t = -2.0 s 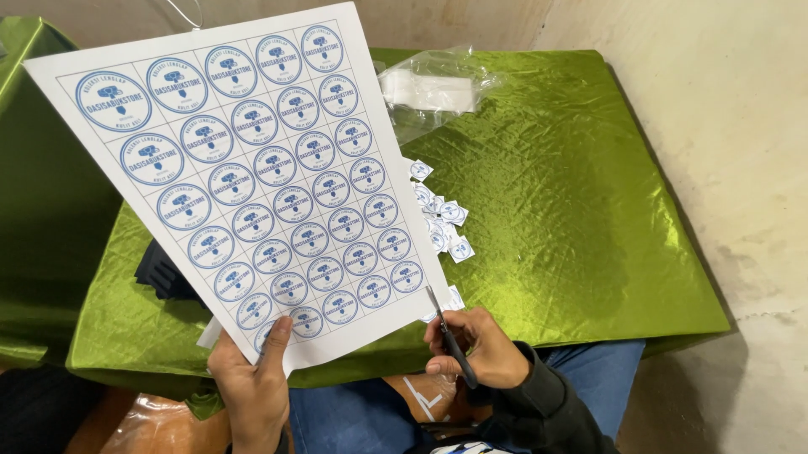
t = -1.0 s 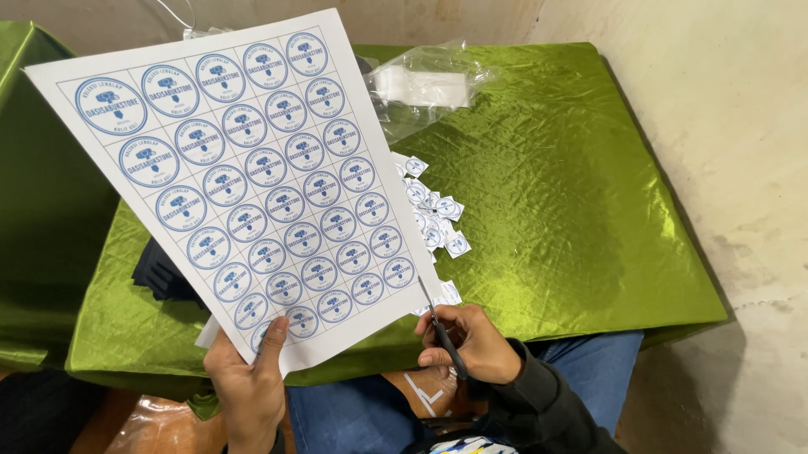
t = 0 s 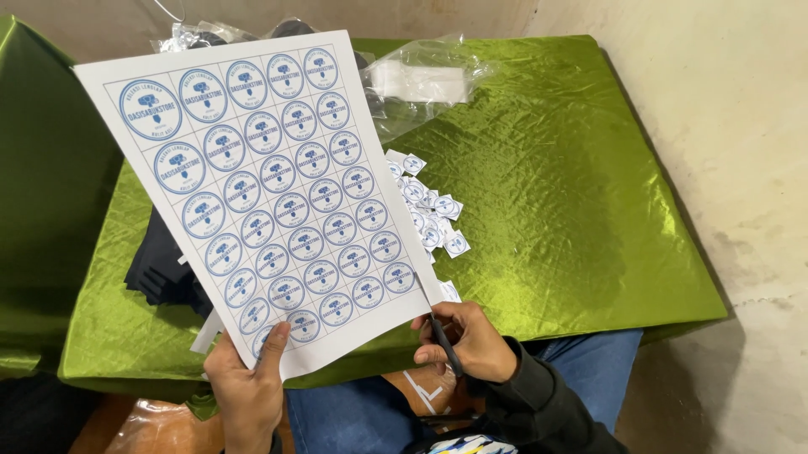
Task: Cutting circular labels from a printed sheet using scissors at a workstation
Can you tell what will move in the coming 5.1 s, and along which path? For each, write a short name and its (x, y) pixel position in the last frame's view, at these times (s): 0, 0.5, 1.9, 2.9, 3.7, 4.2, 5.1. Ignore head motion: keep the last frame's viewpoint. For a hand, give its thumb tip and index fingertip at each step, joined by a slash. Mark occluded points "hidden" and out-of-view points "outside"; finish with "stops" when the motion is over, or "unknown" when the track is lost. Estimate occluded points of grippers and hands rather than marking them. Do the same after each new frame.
white sheet printed with blue circular labels: (280, 202) (275, 197) (279, 205) (276, 206) (271, 211) (278, 220) (279, 218)
black-handled scissors: (438, 329) (438, 327) (442, 339) (450, 345) (439, 328) stops
left hand: (284, 326)/(270, 306) (286, 327)/(271, 307) (291, 336)/(275, 305) (282, 336)/(270, 314) (300, 341)/(278, 317) stops
right hand: (418, 356)/(413, 332) (421, 355)/(411, 325) (424, 359)/(411, 348) (443, 387)/(431, 358) (416, 357)/(401, 302) (414, 360)/(403, 321) (415, 354)/(402, 307)

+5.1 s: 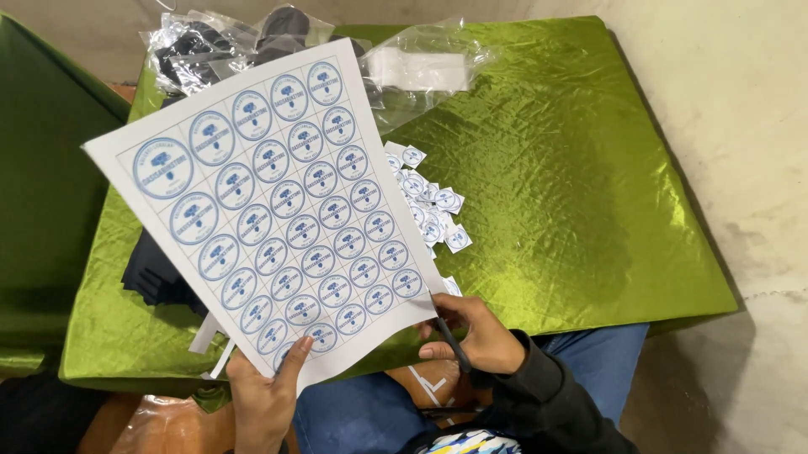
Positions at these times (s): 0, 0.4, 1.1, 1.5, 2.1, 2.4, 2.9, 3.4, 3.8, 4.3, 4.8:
white sheet printed with blue circular labels: (280, 217) (298, 193) (296, 193) (281, 195) (306, 208) (304, 212) (301, 215) (301, 217) (309, 222) (313, 227) (316, 234)
black-handled scissors: (444, 329) (445, 306) (439, 300) (443, 313) (438, 313) (435, 315) (439, 317) (440, 317) (440, 312) stops
left hand: (308, 338)/(288, 310) (328, 293)/(313, 262) (303, 300)/(274, 262) (293, 307)/(264, 264) (305, 322)/(288, 284) (307, 330)/(287, 290) (305, 336)/(286, 296) (305, 338)/(286, 301) (309, 340)/(296, 305) (310, 345)/(301, 314) (314, 352)/(303, 319)
right hand: (422, 355)/(408, 307) (423, 324)/(413, 280) (424, 327)/(416, 303) (430, 344)/(417, 309) (415, 336)/(405, 295) (413, 340)/(405, 298) (417, 341)/(405, 298) (421, 343)/(407, 298) (421, 336)/(407, 299) (415, 333)/(405, 292) (415, 326)/(405, 287)

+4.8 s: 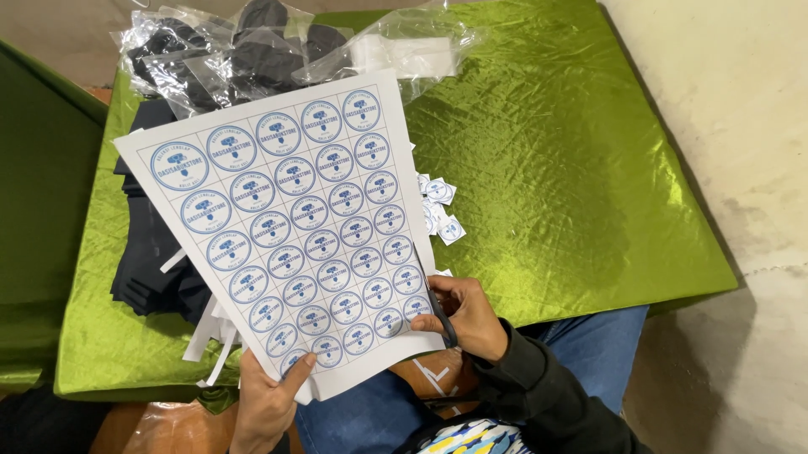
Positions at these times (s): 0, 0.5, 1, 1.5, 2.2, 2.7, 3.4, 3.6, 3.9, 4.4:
white sheet printed with blue circular labels: (308, 235) (312, 244) (322, 254) (324, 263) (331, 272) (333, 277) (334, 282) (334, 283) (334, 285) (329, 288)
black-handled scissors: (436, 304) (434, 303) (436, 300) (435, 298) (435, 291) (434, 287) (432, 276) (431, 272) (430, 266) (426, 266)
left hand: (313, 354)/(301, 321) (313, 361)/(291, 325) (318, 370)/(303, 335) (320, 377)/(302, 339) (325, 383)/(308, 346) (327, 389)/(305, 358) (323, 397)/(295, 372) (324, 398)/(295, 375) (323, 399)/(292, 376) (322, 402)/(288, 383)
right hand: (413, 325)/(402, 285) (411, 327)/(400, 286) (411, 320)/(403, 278) (410, 317)/(401, 277) (410, 311)/(402, 269) (408, 305)/(402, 263) (405, 296)/(400, 257) (405, 290)/(401, 251) (403, 285)/(400, 244) (398, 285)/(392, 245)

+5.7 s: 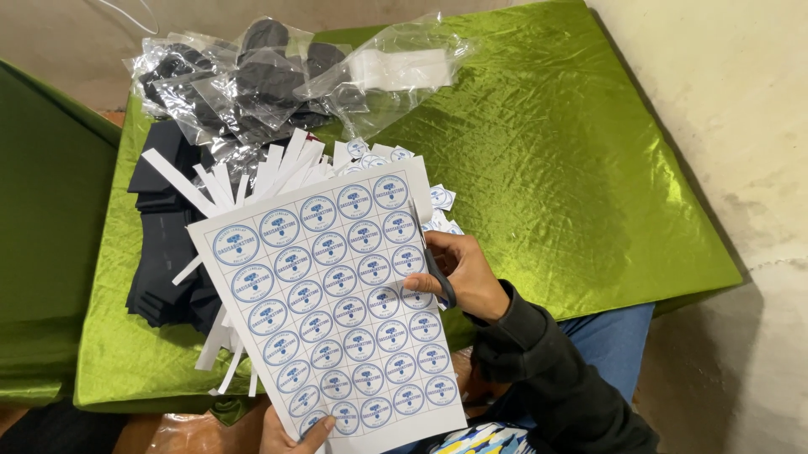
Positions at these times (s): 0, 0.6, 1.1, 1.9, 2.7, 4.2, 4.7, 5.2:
white sheet printed with blue circular labels: (338, 306) (338, 309) (338, 313) (340, 321) (345, 322) (308, 222) (294, 224) (413, 314)
black-handled scissors: (429, 257) (427, 257) (426, 256) (424, 248) (418, 239) (459, 388) (479, 377) (534, 272)
left hand: (332, 418)/(303, 391) (333, 421)/(320, 389) (331, 424)/(319, 393) (334, 429)/(298, 410) (336, 428)/(315, 401) (319, 337)/(270, 303) (306, 348)/(259, 316) (323, 392)/(308, 333)
right hand: (408, 284)/(397, 237) (404, 281)/(395, 238) (401, 280)/(393, 244) (397, 272)/(392, 237) (392, 256)/(395, 239) (438, 413)/(436, 391) (459, 409)/(457, 380) (499, 270)/(503, 226)

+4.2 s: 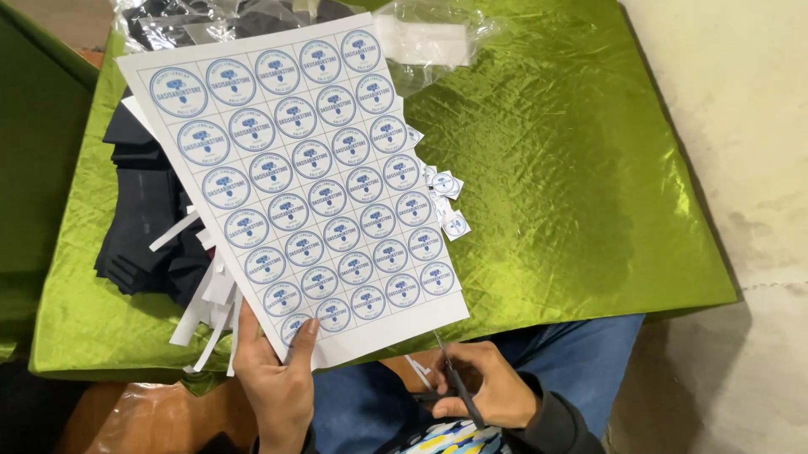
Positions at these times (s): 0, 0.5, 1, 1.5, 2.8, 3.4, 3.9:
white sheet printed with blue circular labels: (313, 192) (297, 193) (416, 301) (344, 260) (293, 246) (283, 259) (285, 265)
black-handled scissors: (457, 381) (479, 371) (549, 270) (461, 277) (496, 338) (481, 335) (480, 331)
left hand: (315, 317)/(264, 276) (301, 328)/(251, 289) (312, 373)/(300, 311) (371, 398)/(334, 338) (217, 338)/(181, 321) (204, 346)/(155, 345) (203, 350)/(154, 345)
right hand: (435, 406)/(432, 382) (456, 402)/(454, 373) (513, 264)/(521, 218) (446, 257)/(460, 220) (480, 371)/(463, 334) (460, 368)/(452, 336) (459, 364)/(450, 332)

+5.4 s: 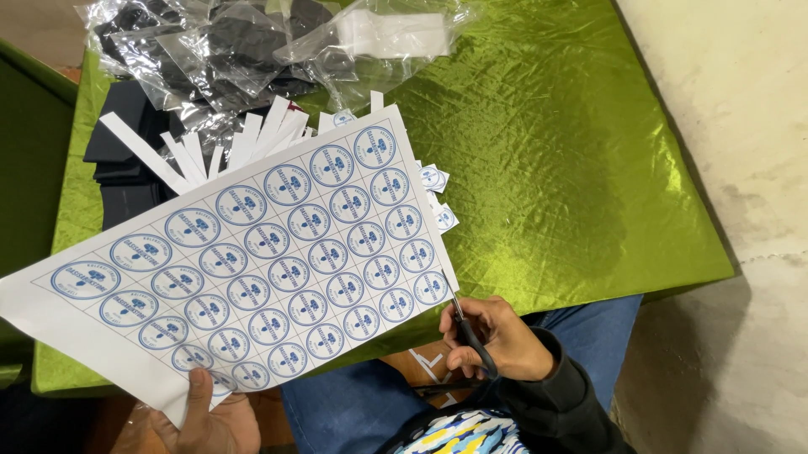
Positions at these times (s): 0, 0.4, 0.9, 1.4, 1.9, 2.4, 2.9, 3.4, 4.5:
white sheet printed with blue circular labels: (271, 275) (271, 277) (270, 283) (265, 285) (260, 287) (268, 287) (268, 287) (266, 295) (263, 301)
black-handled scissors: (466, 328) (463, 323) (463, 323) (460, 320) (459, 315) (455, 307) (448, 302) (442, 298) (443, 296)
left hand: (194, 374)/(141, 388) (197, 374)/(146, 374) (199, 378)/(155, 370) (207, 379)/(165, 365) (210, 367)/(191, 382) (217, 368)/(203, 377) (203, 371)/(178, 380) (200, 382)/(154, 380) (211, 376)/(191, 395)
right hand: (447, 362)/(444, 334) (444, 361)/(442, 330) (446, 355)/(432, 323) (443, 353)/(433, 321) (442, 351)/(432, 315) (438, 343)/(421, 307) (432, 336)/(426, 311) (424, 335)/(417, 305) (420, 330)/(405, 285)

